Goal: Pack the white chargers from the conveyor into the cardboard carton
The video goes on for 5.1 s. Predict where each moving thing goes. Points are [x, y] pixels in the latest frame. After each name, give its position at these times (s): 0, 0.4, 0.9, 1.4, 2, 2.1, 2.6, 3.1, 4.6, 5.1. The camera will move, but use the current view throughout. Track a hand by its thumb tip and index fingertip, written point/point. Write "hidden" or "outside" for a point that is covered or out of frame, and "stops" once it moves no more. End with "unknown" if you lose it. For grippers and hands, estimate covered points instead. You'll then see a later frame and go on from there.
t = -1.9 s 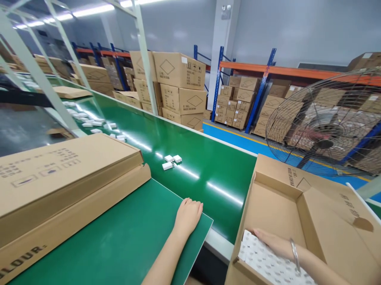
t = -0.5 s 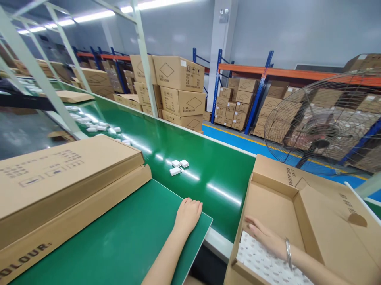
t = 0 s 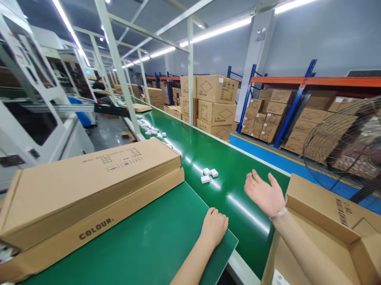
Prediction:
bunch of three white chargers: [209, 175] [209, 175] [211, 170] [221, 169] [217, 179] [221, 185] [219, 190] [272, 238] outside outside
right hand: [264, 179]/[249, 178] [211, 172]/[209, 161] [215, 176]/[213, 168] [222, 173]/[223, 168] [220, 185]/[216, 177] [225, 192]/[218, 185] [217, 191]/[220, 188] [258, 210]/[253, 220] [297, 272]/outside [308, 261]/[295, 249]

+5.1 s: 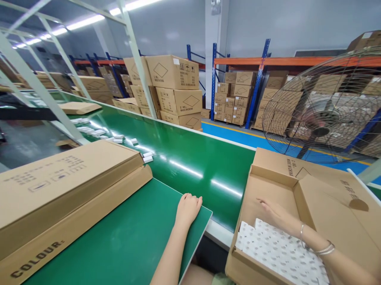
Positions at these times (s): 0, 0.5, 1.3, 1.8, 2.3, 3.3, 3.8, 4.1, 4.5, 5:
bunch of three white chargers: [266, 227] [263, 227] [261, 226] [261, 228] [261, 229] [261, 226] [256, 226] stops
right hand: [262, 205]/[256, 201] [260, 223]/[256, 222] [259, 224]/[255, 211] [260, 220]/[256, 211] [261, 218]/[255, 211] [264, 213]/[259, 222] [260, 227]/[251, 219] [260, 225]/[255, 224] stops

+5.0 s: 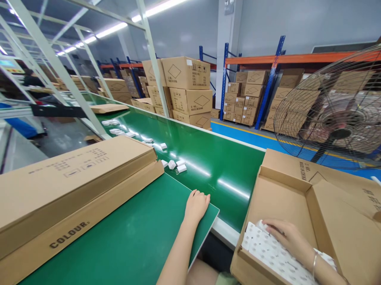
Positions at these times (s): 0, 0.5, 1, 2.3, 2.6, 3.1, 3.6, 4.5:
pair of white chargers: [181, 166] [181, 166] [181, 166] [186, 164] [200, 163] [239, 192] [250, 200] [254, 212]
right hand: [268, 228]/[261, 225] [268, 226]/[264, 224] [269, 219]/[262, 205] [193, 169]/[191, 167] [206, 167]/[207, 167] [255, 197]/[243, 196] [258, 202]/[245, 204] [253, 215]/[255, 213]

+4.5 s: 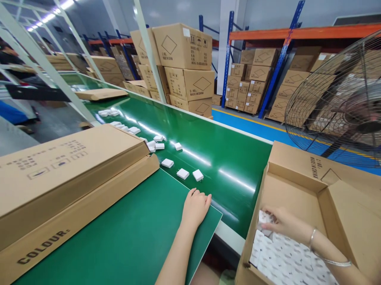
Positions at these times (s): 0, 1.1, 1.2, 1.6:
right hand: [263, 224]/[265, 220] [282, 219]/[285, 236] [287, 222]/[290, 242] [264, 194]/[267, 201]

